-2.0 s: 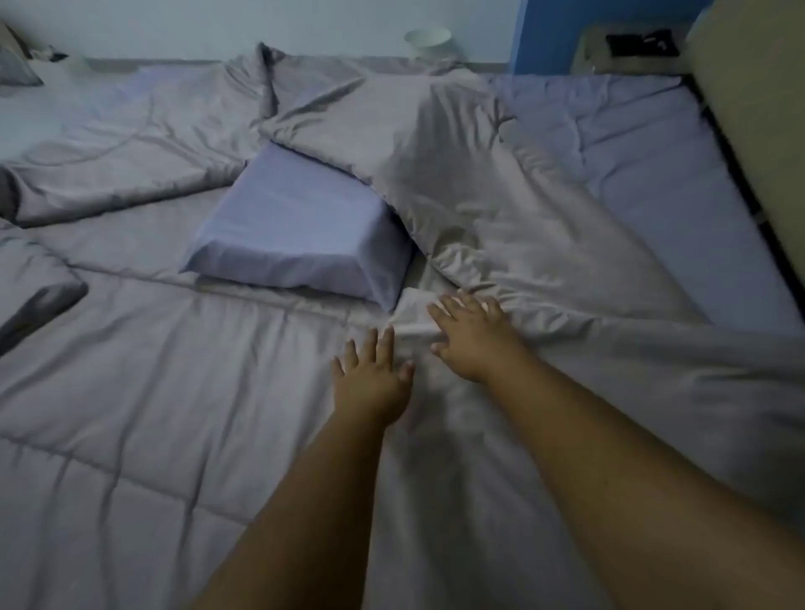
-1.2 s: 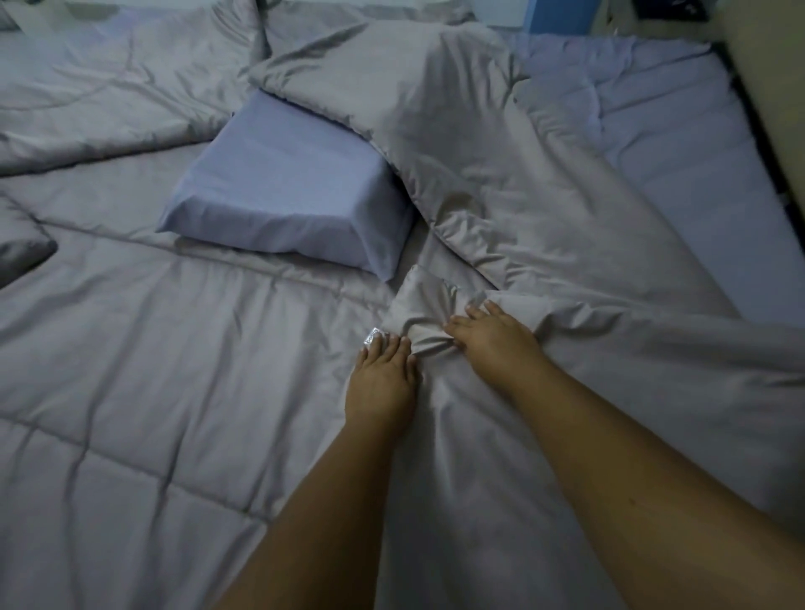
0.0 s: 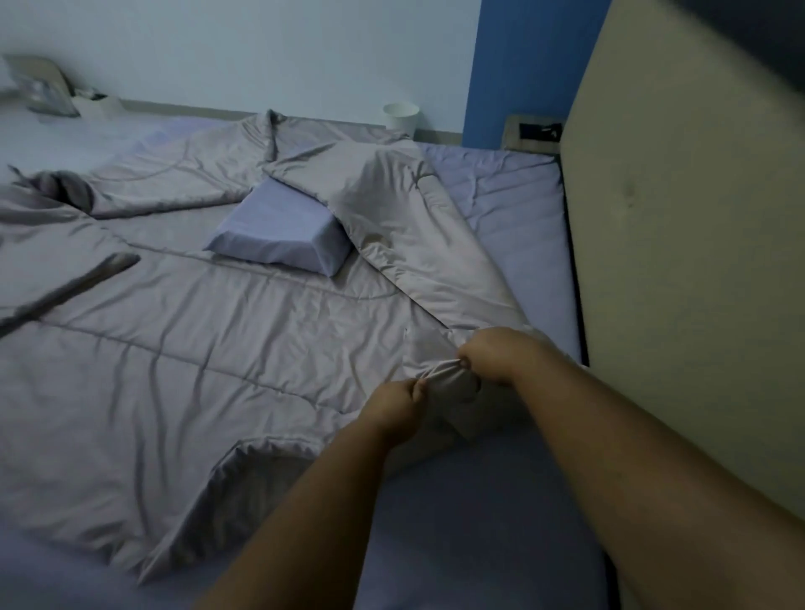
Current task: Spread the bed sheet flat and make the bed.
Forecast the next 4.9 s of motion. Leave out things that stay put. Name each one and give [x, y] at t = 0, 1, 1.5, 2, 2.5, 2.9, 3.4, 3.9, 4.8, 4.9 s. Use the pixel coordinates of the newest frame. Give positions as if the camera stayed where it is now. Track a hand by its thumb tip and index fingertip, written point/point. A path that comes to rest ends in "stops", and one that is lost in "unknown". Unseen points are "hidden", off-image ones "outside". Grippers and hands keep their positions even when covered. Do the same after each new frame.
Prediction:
grey quilted comforter: [239, 308] [344, 374] [380, 378] [403, 390] [416, 390] [412, 391] [426, 406] [423, 412] [356, 379] [345, 376]
left hand: [424, 378]/[421, 391] [483, 487]/[473, 458] [493, 490]/[490, 460] [505, 497]/[497, 458] [511, 467]/[501, 431] [519, 452]/[510, 418] [518, 454]/[508, 420] [515, 482]/[508, 446] [367, 432]/[360, 408] [342, 419]/[337, 395]
right hand: [469, 358]/[460, 353] [565, 576]/[561, 548] [515, 537]/[513, 535] [570, 592]/[559, 596] [564, 470]/[571, 463] [557, 439]/[569, 424] [573, 492]/[582, 484] [565, 537]/[582, 523] [444, 423]/[464, 418] [425, 417]/[445, 412]

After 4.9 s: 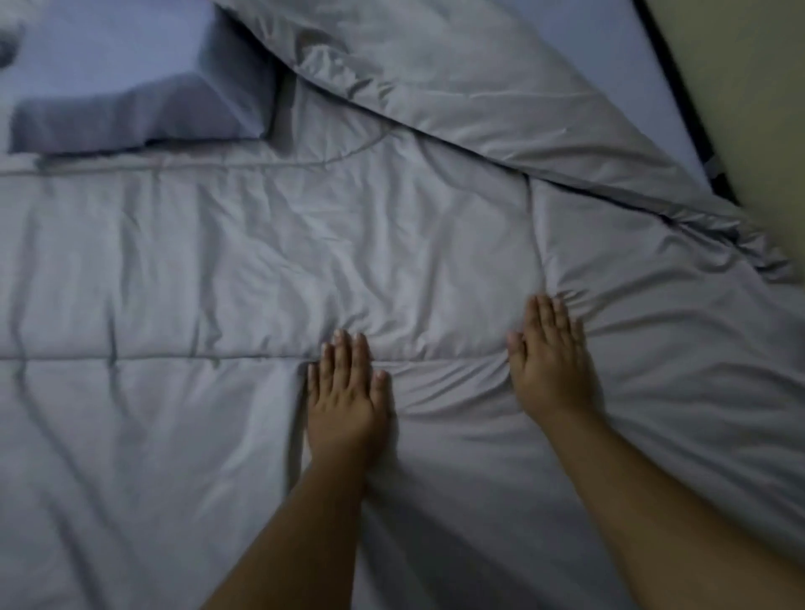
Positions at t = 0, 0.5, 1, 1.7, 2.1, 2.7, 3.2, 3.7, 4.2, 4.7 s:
grey quilted comforter: [340, 289] [79, 211] stops
left hand: [381, 374]/[354, 333] [276, 352]/[247, 311] outside outside outside outside outside outside outside outside
right hand: [513, 326]/[532, 306] [326, 336]/[349, 317] outside unknown

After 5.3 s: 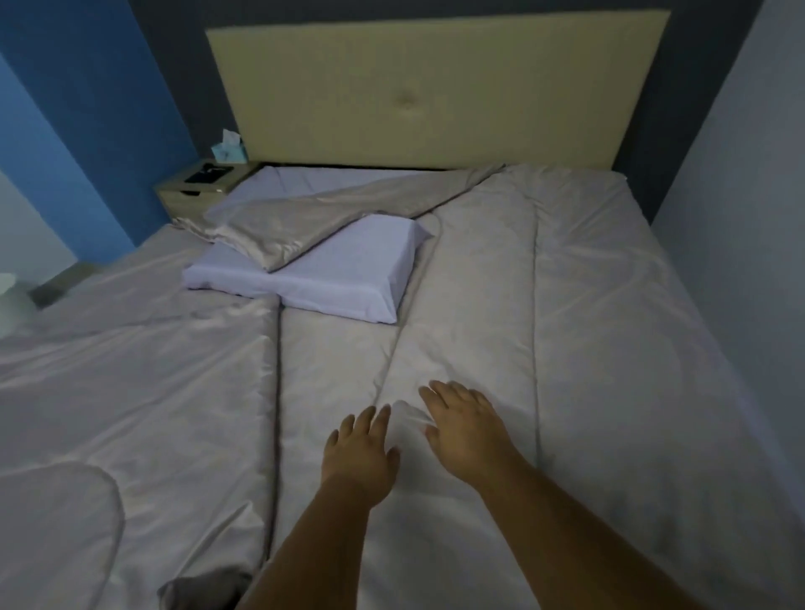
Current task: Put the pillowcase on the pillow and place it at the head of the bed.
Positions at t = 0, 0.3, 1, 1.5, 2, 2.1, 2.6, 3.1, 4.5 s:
grey quilted comforter: [390, 371] [398, 380] [391, 385] [392, 387] [422, 482] [431, 510] [480, 582] [494, 582] outside
left hand: [399, 438]/[384, 397] [394, 438]/[380, 411] [393, 440]/[382, 427] [443, 493]/[431, 491] outside outside outside outside outside
right hand: [423, 416]/[420, 376] [417, 439]/[416, 406] [434, 467]/[432, 441] [520, 570]/[510, 519] outside outside unknown

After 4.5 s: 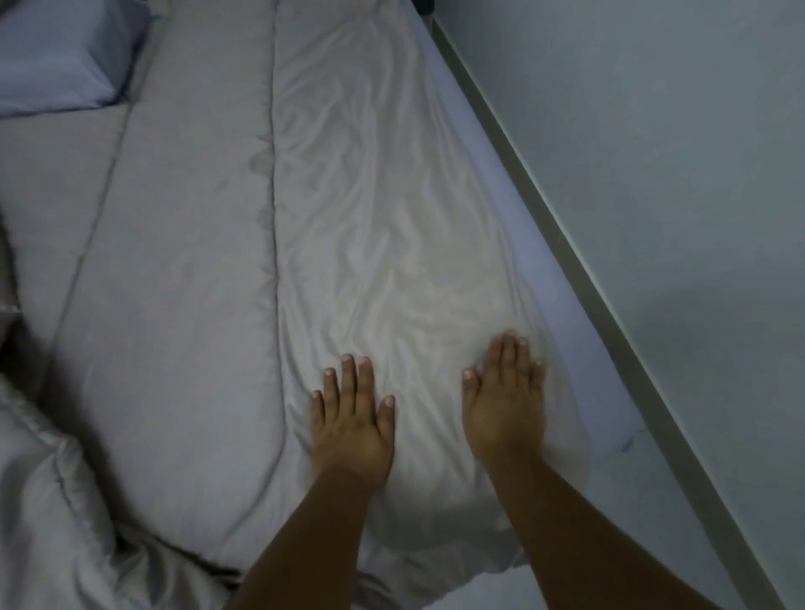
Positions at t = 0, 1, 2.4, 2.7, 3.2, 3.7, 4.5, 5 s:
grey quilted comforter: [245, 277] [230, 183] [230, 183] [230, 183] [230, 183] outside outside outside
left hand: [387, 398]/[356, 357] outside outside outside outside outside outside outside

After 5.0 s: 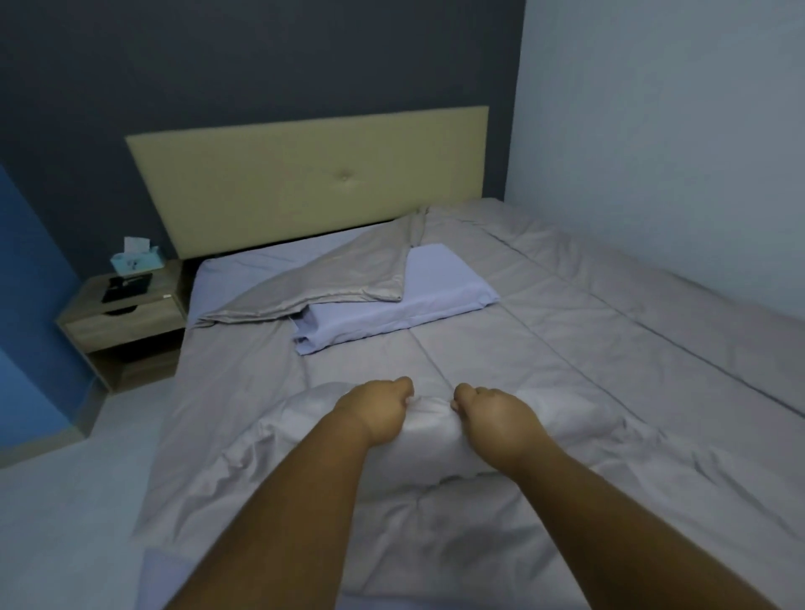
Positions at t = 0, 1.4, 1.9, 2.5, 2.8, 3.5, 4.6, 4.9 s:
grey quilted comforter: [484, 352] outside [447, 586] [444, 579] [439, 567] [495, 381] stops
left hand: [397, 400]/[401, 400] outside outside outside outside [98, 493]/[129, 445] [203, 221]/[222, 209] [242, 214]/[261, 205]
right hand: [459, 399]/[462, 400] outside outside outside outside [148, 475]/[195, 495] [227, 229]/[241, 236] [267, 220]/[278, 229]

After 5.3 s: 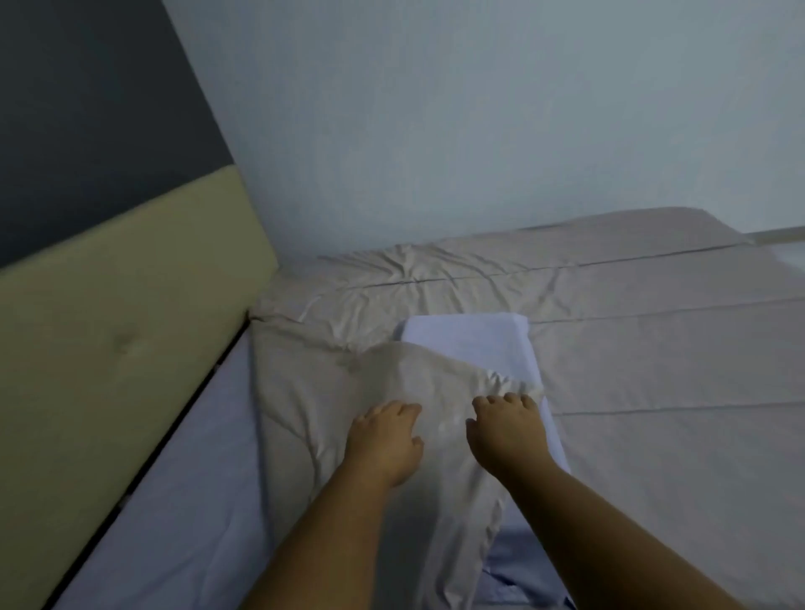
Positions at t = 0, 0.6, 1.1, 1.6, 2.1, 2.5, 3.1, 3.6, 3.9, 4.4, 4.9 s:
grey quilted comforter: [566, 384] [566, 384] [575, 392] [572, 393] [553, 359] [353, 375] [301, 485] [307, 515] [312, 509] [307, 521] [312, 512]
left hand: [421, 432]/[419, 398] [458, 409]/[464, 387] [459, 416]/[468, 413] [461, 414]/[469, 414] [372, 448]/[374, 447] [175, 529]/[192, 519] outside outside outside outside outside
right hand: [471, 414]/[480, 418] [494, 414]/[498, 406] [492, 430]/[506, 424] [495, 437]/[502, 435] [408, 488]/[410, 493] [258, 515]/[282, 508] outside outside outside stops

